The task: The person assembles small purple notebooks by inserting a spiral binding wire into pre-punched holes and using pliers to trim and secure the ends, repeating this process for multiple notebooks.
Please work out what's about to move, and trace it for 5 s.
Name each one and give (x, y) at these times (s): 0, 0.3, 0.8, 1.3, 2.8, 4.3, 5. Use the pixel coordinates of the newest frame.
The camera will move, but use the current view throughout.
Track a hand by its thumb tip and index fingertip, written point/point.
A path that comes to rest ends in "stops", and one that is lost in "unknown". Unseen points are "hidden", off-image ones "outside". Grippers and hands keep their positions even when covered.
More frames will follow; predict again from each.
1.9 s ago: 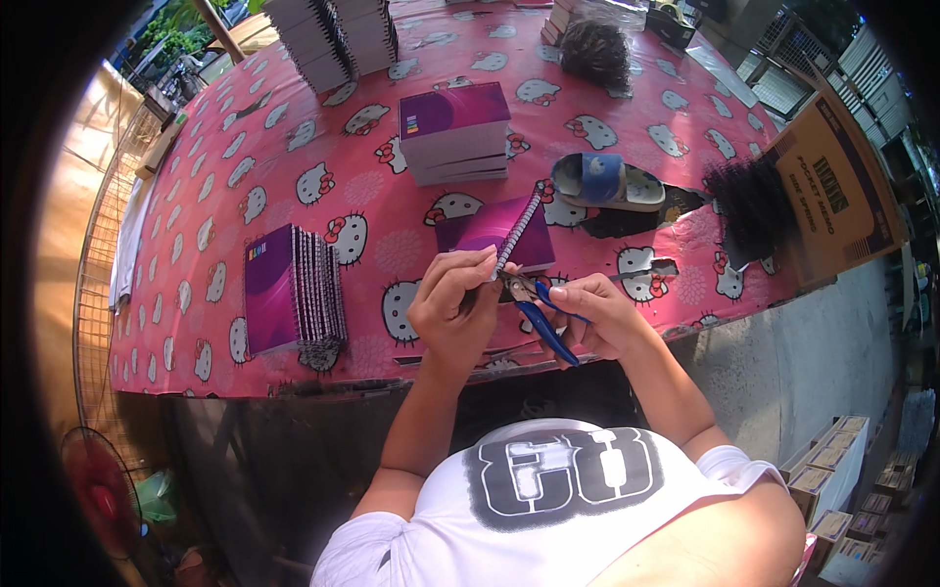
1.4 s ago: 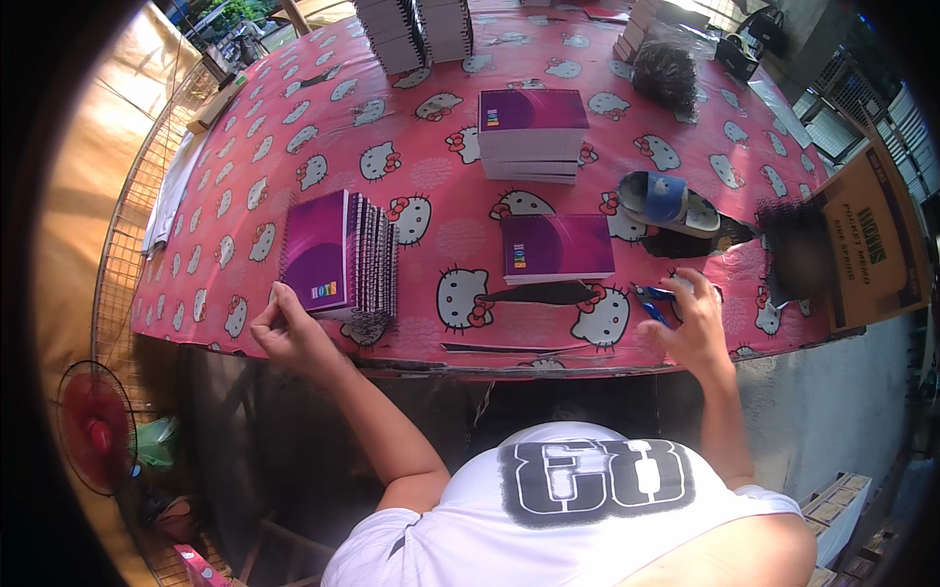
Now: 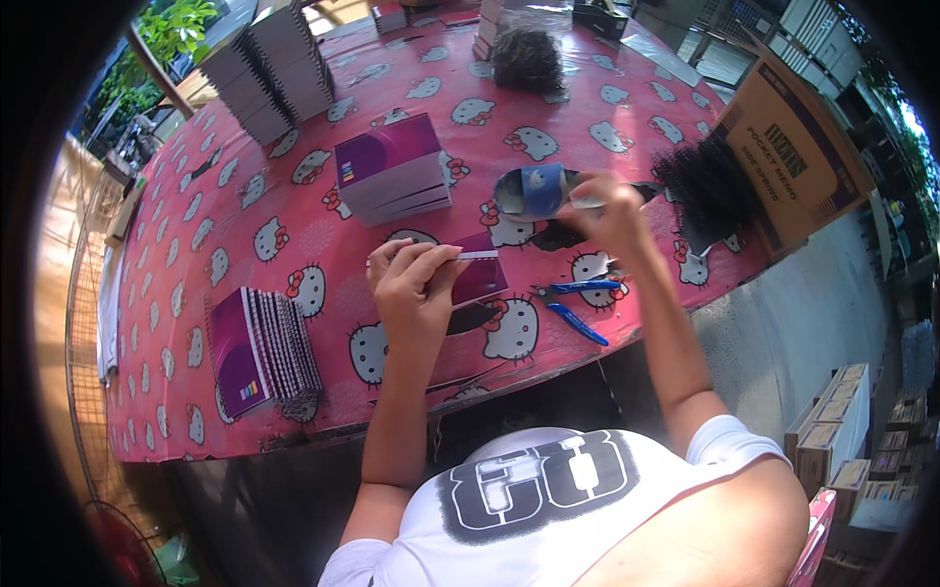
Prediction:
blue-handled pliers: (570, 301) (570, 301) (570, 301) (570, 301) (570, 301) (570, 301) (509, 317)
blue and gray slipper: (546, 192) (546, 192) (546, 192) (546, 192) (546, 193) (559, 161) (562, 187)
small purple notebook: (448, 263) (455, 259) (455, 260) (455, 262) (463, 263) (469, 258) (453, 265)
black spiral binding wire: hidden hidden hidden (537, 246) (547, 254) (484, 227) (470, 255)
left hand: (457, 261)/(452, 246) (462, 256)/(454, 247) (461, 263)/(454, 247) (474, 262)/(458, 247) (482, 262)/(473, 238) (430, 255)/(420, 244) (461, 291)/(455, 276)
right hand: (571, 211)/(584, 191) (673, 175)/(681, 170) (610, 190)/(604, 175) (522, 251)/(519, 232) (555, 198)/(557, 169) (579, 198)/(587, 166) (517, 331)/(512, 280)

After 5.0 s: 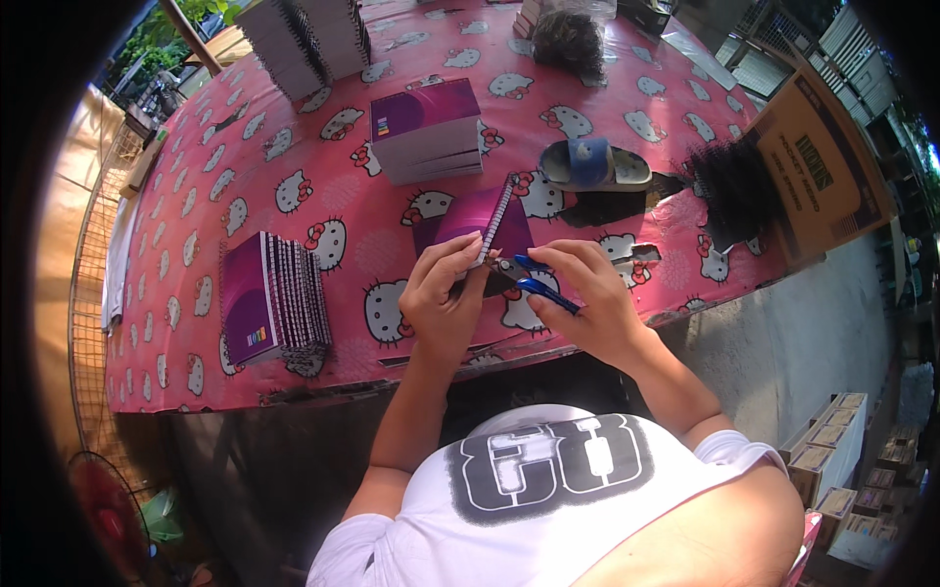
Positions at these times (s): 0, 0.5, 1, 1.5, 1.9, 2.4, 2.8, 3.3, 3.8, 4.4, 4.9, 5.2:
blue-handled pliers: (535, 282) (576, 265) (596, 260) (613, 271) stops
small purple notebook: (479, 229) (352, 264) (254, 308) (244, 302) stops
small purple notebook: (513, 235) (513, 235) (513, 235) (480, 239) (479, 241) (485, 240) (475, 239) (472, 234) (479, 236) (476, 236) (474, 242) (476, 244)
black spiral binding wire: (496, 220) (350, 258) hidden hidden hidden hidden hidden hidden hidden hidden hidden hidden
black spiral binding wire: hidden hidden hidden hidden hidden hidden hidden hidden (567, 223) (538, 227) (523, 232) (539, 236)
left hand: (483, 256)/(479, 240) (286, 308)/(266, 289) (252, 236)/(263, 229) (274, 283)/(242, 222) (443, 253)/(431, 204) (482, 243)/(472, 216) (492, 235)/(484, 224) (491, 239)/(481, 221) (498, 238)/(482, 225) (499, 241)/(485, 225) stops
right hand: (537, 301)/(537, 249) (575, 281)/(574, 253) (585, 255)/(594, 229) (513, 227)/(533, 207) (498, 245)/(518, 228) (494, 258)/(509, 235) (686, 175)/(705, 168) (691, 166)/(685, 151) (555, 227)/(550, 209) (525, 240)/(529, 218) (513, 235)/(525, 225) (546, 206)/(548, 186)

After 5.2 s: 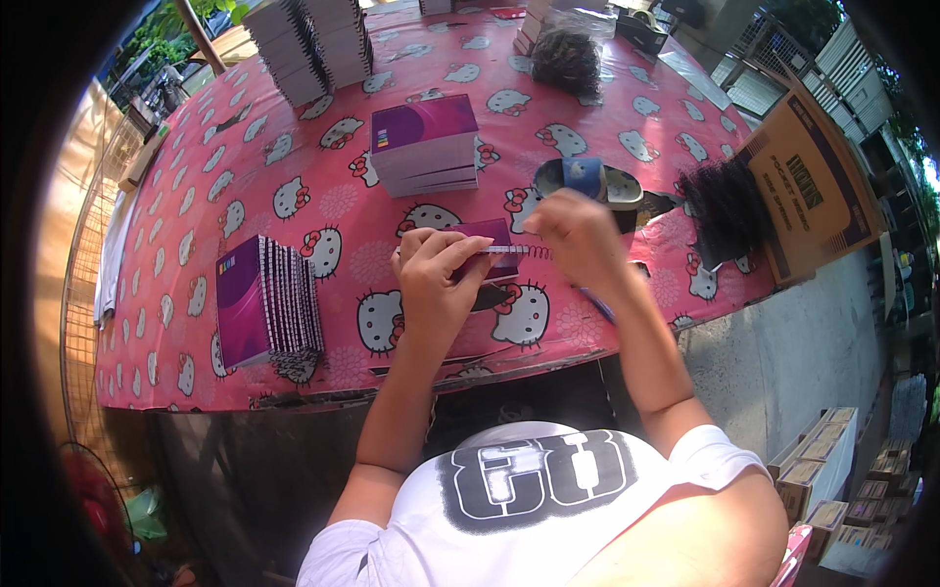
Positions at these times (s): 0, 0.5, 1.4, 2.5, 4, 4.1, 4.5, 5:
blue-handled pliers: (599, 301) (599, 301) (599, 301) (508, 301) (595, 291) stops
blue and gray slipper: (590, 181) (598, 210) (518, 170) (596, 194) stops
small purple notebook: (473, 257) (490, 251) (486, 254) (473, 249) (239, 303) stops
small purple notebook: hidden hidden hidden (501, 256) (452, 248) (454, 251) (456, 252) (475, 247)
black spiral binding wire: (533, 251) (541, 251) (491, 238) (483, 244) hidden hidden hidden hidden
left hand: (491, 260)/(484, 240) (507, 252)/(493, 220) (438, 248)/(427, 214) (469, 280)/(463, 267) (460, 241)/(429, 196) (472, 254)/(434, 205) (481, 249)/(471, 233) (497, 244)/(489, 231)
right hand: (542, 222)/(545, 203) (582, 223)/(576, 182) (557, 183)/(556, 156) (511, 312)/(510, 281) (477, 256)/(494, 232) (476, 258)/(493, 232) (557, 223)/(568, 209) (692, 181)/(690, 170)

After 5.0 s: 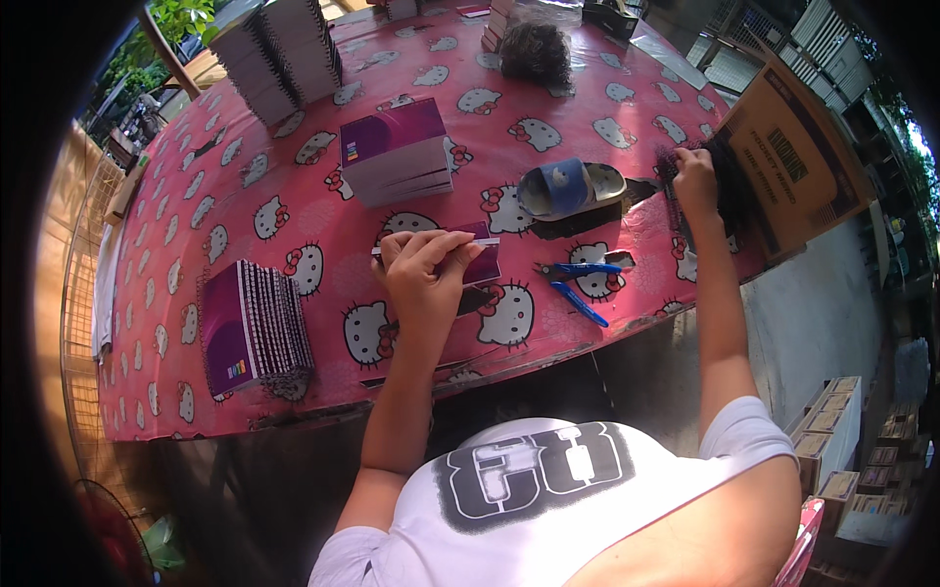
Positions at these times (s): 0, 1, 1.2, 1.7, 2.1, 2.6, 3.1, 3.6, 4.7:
blue-handled pliers: (574, 282) (574, 282) (574, 282) (574, 282) (574, 282) (574, 282) (574, 282) (559, 284) (541, 281)
blue and gray slipper: (571, 188) (571, 188) (571, 188) (571, 188) (602, 169) (495, 206) (479, 182) (583, 198) (583, 198)
small purple notebook: (448, 254) (447, 253) (446, 254) (448, 261) (464, 257) (438, 256) (458, 264) (433, 241) (424, 269)
black spiral binding wire: (671, 198) (506, 239) (496, 241) (527, 254) (530, 251) (493, 249) (464, 246) (451, 225) (431, 256)
left hand: (470, 248)/(460, 236) (469, 254)/(455, 237) (470, 256)/(457, 239) (471, 258)/(459, 245) (480, 255)/(462, 224) (447, 249)/(425, 220) (412, 258)/(399, 229) (452, 269)/(443, 258) (429, 272)/(412, 263)
right hand: (667, 162)/(664, 152) (492, 243)/(494, 227) (485, 244)/(491, 230) (537, 205)/(546, 180) (571, 209)/(569, 168) (525, 219)/(507, 181) (526, 186)/(514, 157) (570, 295)/(588, 251) (541, 292)/(543, 236)

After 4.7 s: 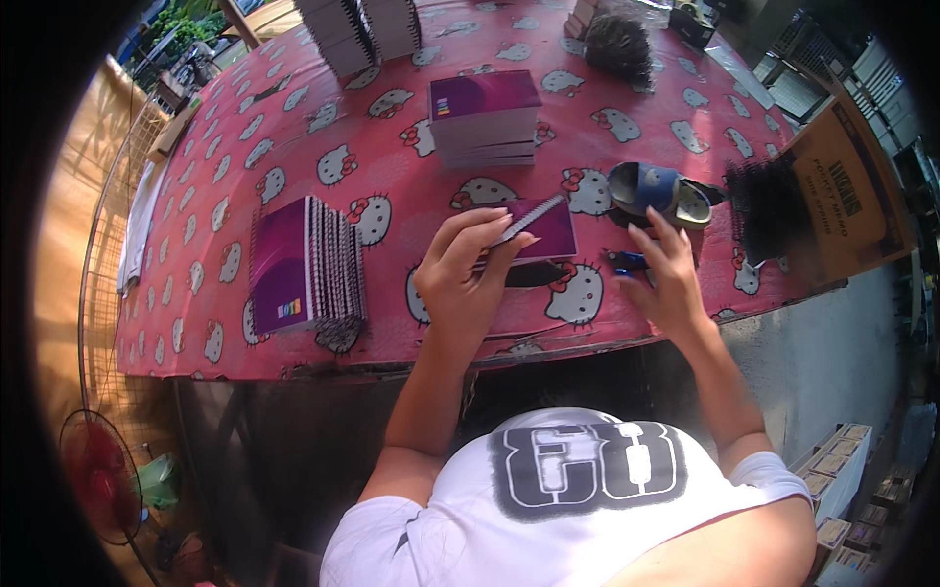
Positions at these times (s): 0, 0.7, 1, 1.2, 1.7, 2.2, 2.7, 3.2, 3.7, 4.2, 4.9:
blue-handled pliers: (626, 264) (652, 273) stops
blue and gray slipper: (660, 194) (660, 194) (660, 194) (660, 194) (660, 194) (666, 174) (689, 196) (689, 196) (689, 196) (689, 196) (678, 201)
small purple notebook: (517, 230) (288, 265) (281, 261) stops
small purple notebook: (551, 238) (551, 238) (551, 238) (527, 231) (527, 227) (535, 223) (530, 224) (534, 224) (531, 224) stops
black spiral binding wire: hidden hidden hidden hidden hidden hidden (633, 213) (610, 220) (591, 224) (573, 222) (600, 226)
left hand: (521, 235)/(508, 222) (221, 324)/(241, 286) (202, 369)/(197, 349) (288, 407)/(232, 344) (512, 230)/(502, 184) (542, 226)/(537, 214) (546, 225)/(537, 213) (554, 227)/(539, 214) (552, 230)/(538, 215) (550, 233)/(542, 215) (543, 229)/(533, 209)
right hand: (615, 277)/(627, 222) (282, 231)/(279, 195) (390, 214)/(397, 152) (555, 213)/(583, 182) (544, 230)/(558, 212) (722, 178)/(737, 182) (646, 204)/(641, 187) (596, 226)/(596, 211) (581, 229)/(583, 213) (564, 227)/(573, 208) (691, 201)/(687, 175)

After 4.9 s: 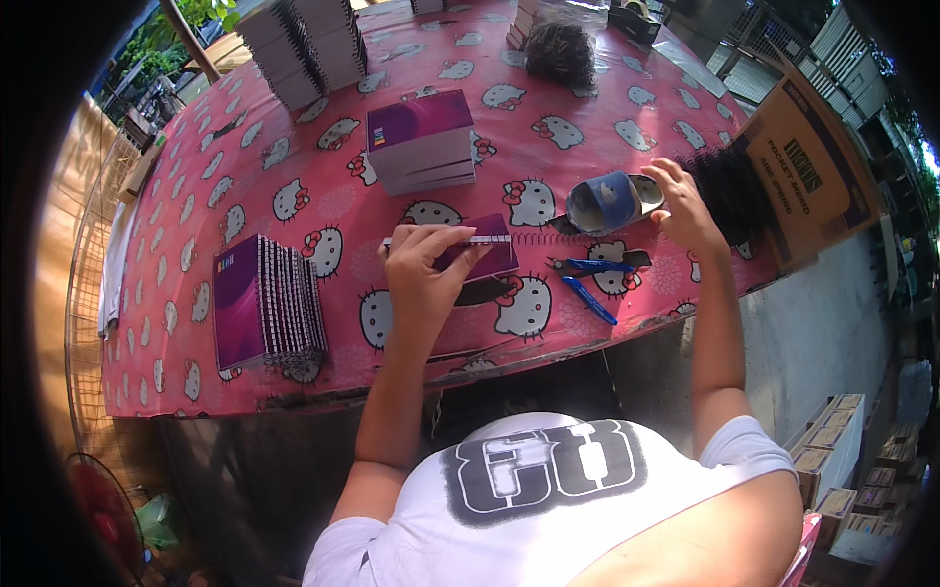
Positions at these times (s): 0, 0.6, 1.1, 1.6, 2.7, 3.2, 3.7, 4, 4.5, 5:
blue-handled pliers: (586, 279) (586, 279) (586, 279) (586, 279) (477, 312) (564, 279) (577, 285) stops
blue and gray slipper: (614, 201) (560, 188) (482, 185) (530, 147) (589, 188) stops
small purple notebook: (460, 247) (466, 239) (468, 251) (464, 247) (456, 254) (233, 312) stops
small purple notebook: hidden hidden hidden hidden (414, 268) (414, 268) (414, 268) (475, 246) (456, 238) (454, 237)
black spiral binding wire: (535, 238) (528, 239) (479, 229) (469, 218) (462, 239) (206, 305) hidden hidden hidden hidden
black spiral binding wire: hidden hidden hidden hidden hidden hidden hidden (693, 186) (672, 183) (531, 218)
left hand: (478, 248)/(466, 229) (488, 241)/(465, 212) (432, 234)/(412, 210) (420, 240)/(412, 224) (441, 273)/(428, 276) (199, 354)/(198, 358) (355, 242)/(347, 218) (473, 226)/(466, 213) (469, 237)/(465, 225) (482, 233)/(465, 224)
right hand: (633, 198)/(625, 173) (551, 214)/(536, 165) (518, 195)/(501, 152) (562, 177)/(564, 140) (518, 302)/(504, 299) (580, 275)/(603, 226) (681, 192)/(690, 184) (695, 190)/(698, 183) (675, 175)/(676, 168) (528, 228)/(523, 207)

